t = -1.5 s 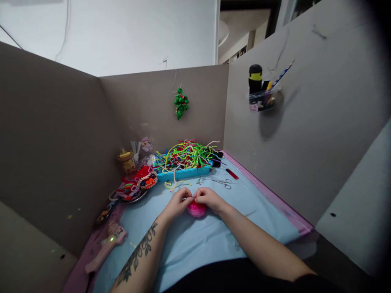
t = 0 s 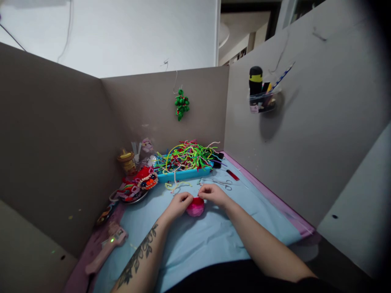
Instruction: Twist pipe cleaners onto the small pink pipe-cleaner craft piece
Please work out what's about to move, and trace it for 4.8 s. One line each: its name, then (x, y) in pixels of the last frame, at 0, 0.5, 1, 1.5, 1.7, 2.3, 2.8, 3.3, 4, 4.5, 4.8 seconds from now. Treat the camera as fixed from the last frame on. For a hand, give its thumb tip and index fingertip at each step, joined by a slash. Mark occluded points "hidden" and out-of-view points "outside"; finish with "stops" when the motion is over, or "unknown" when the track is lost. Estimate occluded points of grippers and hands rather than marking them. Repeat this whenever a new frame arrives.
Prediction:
pink and red pipe-cleaner craft piece: (195, 208) (196, 207) (193, 204) (196, 202) (196, 202) (195, 208) (195, 208) (199, 205) (189, 191) (190, 193) (188, 195)
left hand: (194, 197)/(193, 205) (195, 199)/(193, 204) (190, 194)/(191, 197) (187, 195)/(188, 198) (187, 195)/(187, 199) (190, 199)/(191, 203) (190, 197)/(187, 203) (193, 199)/(193, 205) (188, 188)/(189, 187) (191, 191)/(188, 192) (192, 193)/(189, 195)
right hand: (198, 195)/(200, 196) (195, 195)/(191, 192) (195, 197)/(196, 199) (197, 194)/(198, 196) (198, 194)/(199, 196) (194, 200)/(197, 201) (195, 196)/(198, 199) (198, 187)/(197, 190) (192, 198)/(189, 187) (193, 198)/(188, 191) (192, 197)/(188, 193)

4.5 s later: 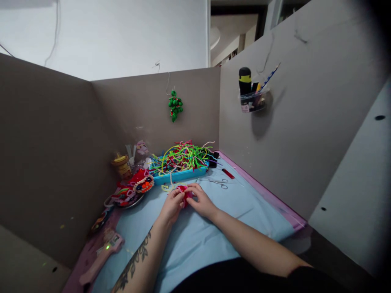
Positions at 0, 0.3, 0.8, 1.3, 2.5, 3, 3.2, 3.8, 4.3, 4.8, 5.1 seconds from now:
left hand: (186, 193)/(184, 193) (188, 194)/(185, 196) (189, 200)/(186, 196) (188, 202)/(188, 194) (189, 203)/(192, 195) (187, 198)/(187, 191) (191, 200)/(188, 190) (190, 203)/(189, 190) (190, 203)/(190, 192) (189, 200)/(193, 197) (188, 198)/(190, 193)
right hand: (189, 199)/(184, 193) (188, 198)/(184, 194) (188, 196)/(187, 196) (190, 197)/(188, 197) (191, 200)/(189, 200) (189, 197)/(188, 198) (189, 196)/(190, 199) (190, 197)/(191, 200) (190, 197)/(190, 200) stops

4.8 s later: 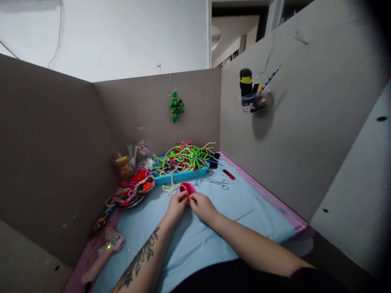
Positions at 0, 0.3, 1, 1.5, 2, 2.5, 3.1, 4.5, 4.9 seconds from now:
pink and red pipe-cleaner craft piece: (188, 191) (184, 192) (193, 205) stops
left hand: (190, 200)/(194, 197) (189, 198)/(191, 193) (188, 200)/(190, 195) (191, 200)/(192, 199) (191, 200)/(192, 198) (192, 200)/(189, 198) (192, 200)/(189, 197) (191, 200)/(187, 196) (189, 199)/(186, 196)
right hand: (192, 199)/(188, 202) (192, 199)/(189, 201) (192, 200)/(192, 203) (192, 202)/(193, 203) stops

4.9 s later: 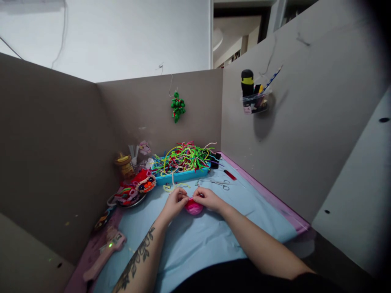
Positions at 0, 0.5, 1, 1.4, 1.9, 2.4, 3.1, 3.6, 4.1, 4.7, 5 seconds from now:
pink and red pipe-cleaner craft piece: (194, 207) (194, 207) (194, 207) (193, 206) (191, 205) (193, 206) (195, 206) (194, 203) (190, 191) (187, 205) (190, 204)
left hand: (189, 198)/(186, 196) (190, 200)/(187, 197) (189, 200)/(189, 200) (188, 196)/(187, 195) (191, 201)/(188, 200) (191, 200)/(189, 199) (191, 197)/(190, 203) (188, 194)/(186, 201) (181, 186)/(185, 187) (188, 201)/(188, 186) (197, 211)/(196, 195)
right hand: (193, 199)/(195, 200) (194, 199)/(194, 201) (192, 199)/(194, 202) (191, 199)/(193, 202) (191, 203)/(192, 205) (193, 198)/(193, 202) (193, 195)/(197, 199) (197, 188)/(193, 191) (192, 203)/(193, 178) (200, 189)/(197, 192) (198, 190)/(195, 193)

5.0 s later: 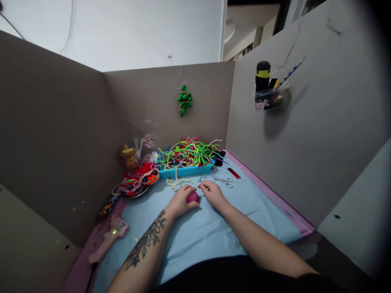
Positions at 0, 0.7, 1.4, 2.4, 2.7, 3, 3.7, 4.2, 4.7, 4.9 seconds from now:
pink and red pipe-cleaner craft piece: (192, 199) (188, 187) (191, 190) (191, 191) (189, 201) (192, 201) (189, 197) stops
left hand: (200, 206)/(199, 190) (190, 186)/(186, 178) (198, 201)/(196, 181) (197, 204)/(193, 181) (189, 210)/(189, 183) (183, 197)/(185, 182) (180, 196)/(183, 180) (180, 197)/(184, 184) (181, 195)/(185, 182) (185, 199)/(187, 182)
right hand: (201, 185)/(198, 188) (190, 195)/(196, 198) (195, 192)/(198, 197) (198, 183)/(198, 189) (199, 183)/(198, 188) (200, 186)/(199, 188) (200, 192)/(194, 188) stops

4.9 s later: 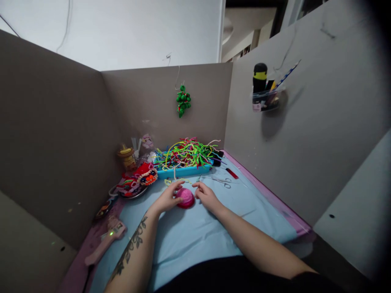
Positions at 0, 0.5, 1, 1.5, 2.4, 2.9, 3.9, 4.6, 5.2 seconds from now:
left hand: (183, 200)/(185, 182) (176, 196)/(183, 181) (183, 198)/(183, 189) (184, 208)/(184, 186) (170, 186)/(176, 180) (155, 179)/(154, 177) (176, 182)/(178, 178) (190, 193)/(187, 181) (187, 192)/(187, 184)
right hand: (197, 192)/(192, 187) (197, 192)/(193, 188) (194, 196)/(188, 190) (197, 194)/(190, 187) (192, 193)/(188, 180) (173, 200)/(176, 192) (195, 178)/(193, 180) (193, 181)/(192, 185) (188, 151)/(186, 152)

